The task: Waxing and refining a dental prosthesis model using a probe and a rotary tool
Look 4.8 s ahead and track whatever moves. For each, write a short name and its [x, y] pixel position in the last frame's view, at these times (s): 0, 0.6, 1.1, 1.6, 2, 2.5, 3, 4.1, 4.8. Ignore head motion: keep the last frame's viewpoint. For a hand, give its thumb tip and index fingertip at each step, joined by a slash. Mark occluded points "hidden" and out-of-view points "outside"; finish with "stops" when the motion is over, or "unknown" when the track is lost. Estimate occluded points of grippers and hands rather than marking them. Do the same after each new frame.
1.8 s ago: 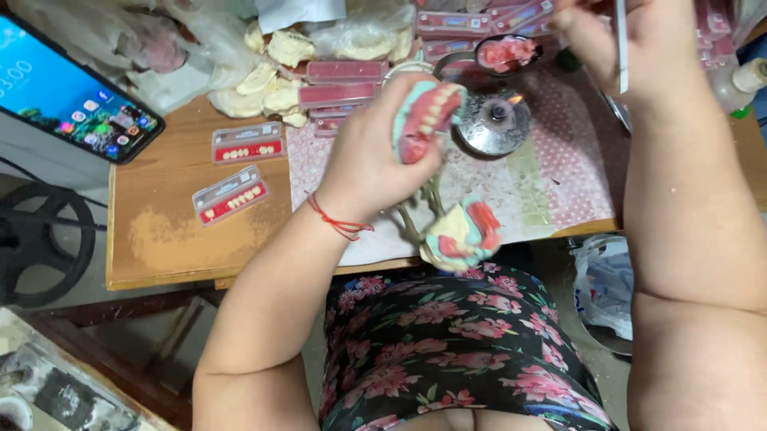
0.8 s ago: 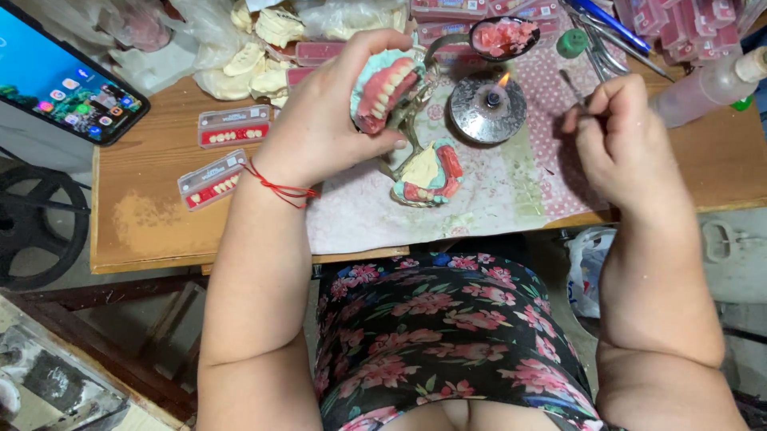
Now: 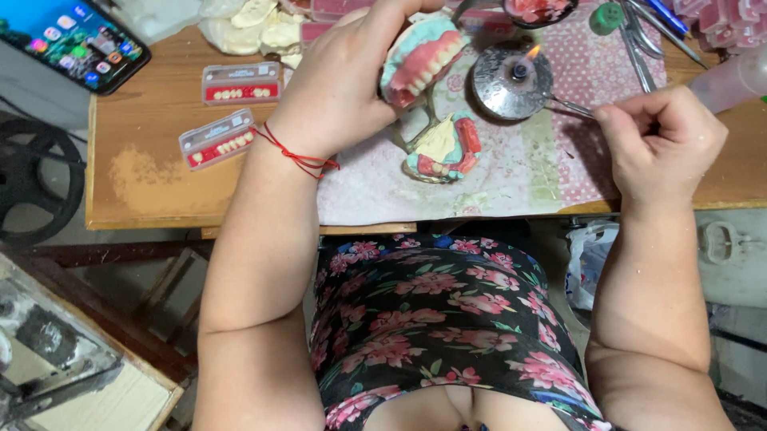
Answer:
metal wax probe: [585, 113] [564, 112] [564, 112] [564, 112] [564, 112] [564, 112] [564, 112] [564, 112] hidden
clear case of denture teeth on red strip: [218, 140] [218, 140] [218, 140] [157, 143] [150, 138] stops
clear case of denture teeth on red strip: [241, 84] [241, 84] [241, 84] [243, 106] [250, 131] [257, 110] [251, 114] [234, 107] [234, 107]
left hand: [396, 98]/[433, 6] [404, 349]/[413, 274] [118, 297]/[119, 255] [188, 199]/[156, 161] [210, 140]/[212, 145] [224, 139]/[228, 146] [219, 152]/[228, 143] [212, 338]/[195, 332] outside
right hand: [605, 100]/[620, 119] [292, 298]/[270, 304] [227, 203]/[192, 195] [269, 148]/[244, 113] [278, 154]/[239, 125] [281, 160]/[245, 119] [280, 160]/[246, 119] [227, 307]/[229, 307] [221, 290]/[220, 288]

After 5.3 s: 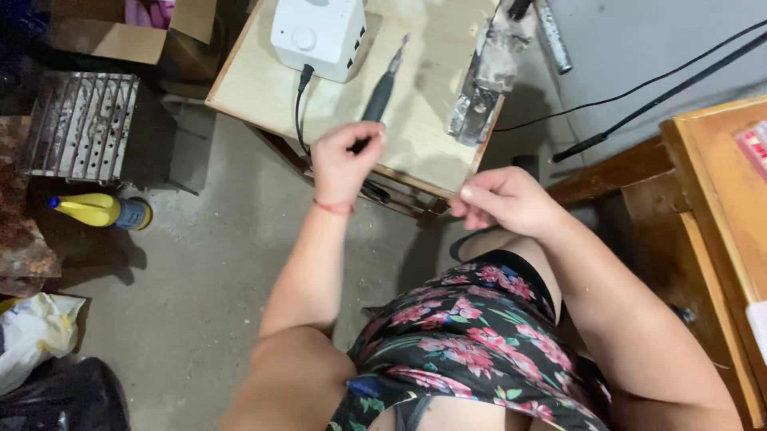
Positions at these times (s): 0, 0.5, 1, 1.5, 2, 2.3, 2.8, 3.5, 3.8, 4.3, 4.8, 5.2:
black rotary handpiece: [380, 96] [577, 157] [561, 171] [519, 196] [530, 208] stops
small artificial tooth: hidden hidden hidden [489, 186] [513, 198] stops
left hand: [382, 136]/[383, 130] [381, 99]/[380, 98] [339, 85]/[348, 77] [494, 192]/[492, 177] [518, 203]/[516, 189] stops
right hand: [458, 189]/[454, 208] [542, 150]/[542, 171] [555, 160]/[547, 154] [503, 197]/[503, 191] [504, 208]/[524, 217] [506, 208]/[524, 221] [510, 205]/[521, 219] [510, 206]/[523, 214] [513, 207]/[524, 216] [512, 209]/[527, 213] [511, 205]/[523, 214] [512, 205]/[521, 221]

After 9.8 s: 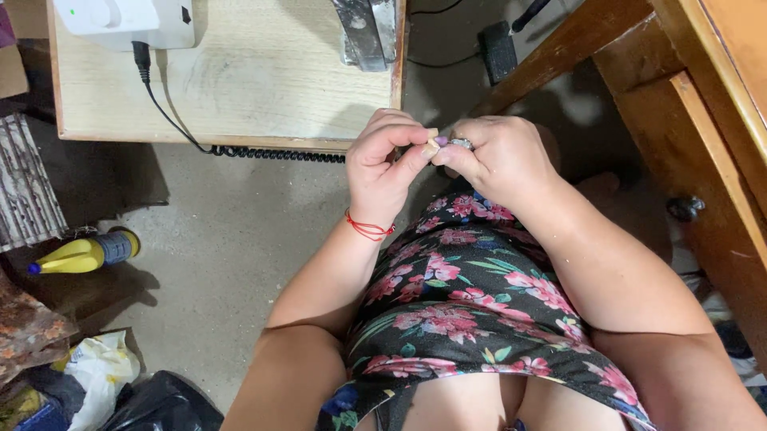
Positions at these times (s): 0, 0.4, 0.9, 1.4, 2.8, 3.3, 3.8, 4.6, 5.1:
black rotary handpiece: [461, 142] [461, 145] [467, 142] [493, 144] [496, 103] [504, 137] [505, 142] [240, 45] [243, 60]
left hand: [436, 144]/[429, 135] [437, 146]/[431, 136] [437, 142]/[431, 132] [445, 148]/[451, 135] [273, 77]/[280, 113] [176, 45]/[192, 32] [398, 152]/[402, 143] [273, 89]/[264, 87] [740, 418]/[735, 399]
right hand: [431, 148]/[452, 152] [435, 148]/[455, 153] [437, 146]/[454, 148] [448, 145]/[449, 153] [464, 110]/[498, 127] [453, 121]/[461, 120] [461, 107]/[462, 94] [505, 150]/[494, 118] [479, 175]/[471, 157]

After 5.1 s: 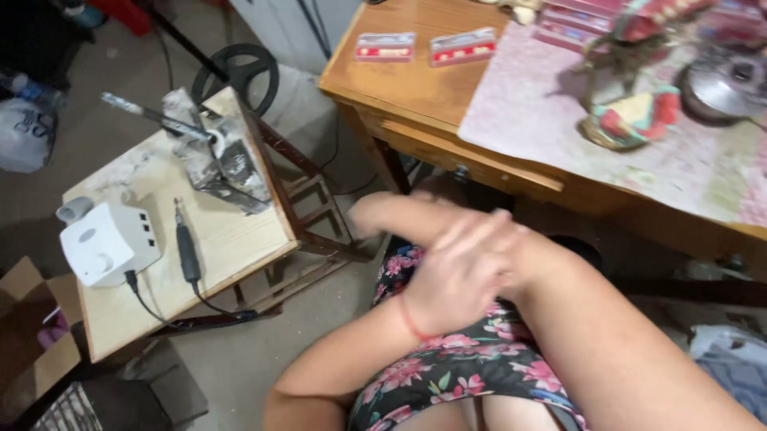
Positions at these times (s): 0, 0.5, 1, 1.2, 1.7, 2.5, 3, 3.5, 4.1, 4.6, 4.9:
hinged articulator with denture models: [629, 69] [629, 69] [629, 69] [629, 69] [627, 77] [630, 151] [601, 177] [602, 180] [595, 181] stops
left hand: [500, 263]/[498, 255] [339, 202]/[337, 200] [525, 66]/[520, 70] [526, 56]/[524, 61] [636, 34]/outside [694, 94]/[701, 45] [656, 121]/[657, 95] [654, 121]/[651, 101] stops
right hand: [359, 230]/[353, 223] [488, 225]/[476, 206] outside outside outside outside outside outside outside outside outside

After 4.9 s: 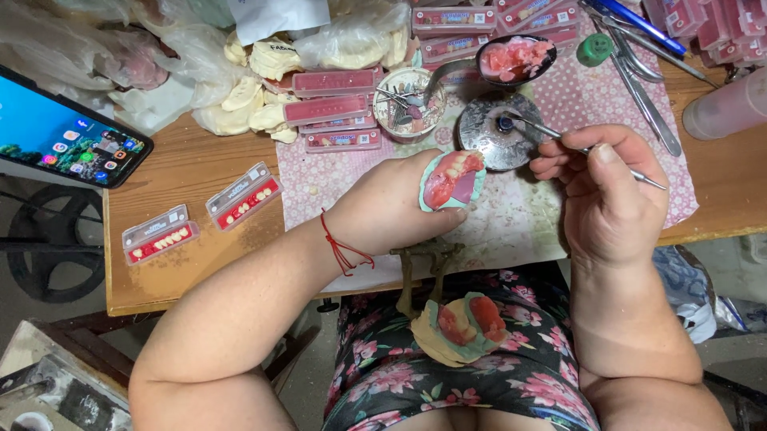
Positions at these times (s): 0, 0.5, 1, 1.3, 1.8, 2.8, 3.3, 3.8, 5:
metal wax probe: [584, 150] [582, 150] [582, 150] [582, 150] [581, 150] [507, 223] [505, 212] [504, 216] [615, 104]
right hand: [595, 149]/[571, 142] [594, 148]/[572, 142] [595, 148]/[575, 143] [594, 148]/[574, 143] [595, 148]/[576, 143] [535, 240]/[502, 226] [523, 225]/[502, 220] [530, 231]/[497, 222] [652, 106]/[625, 99]

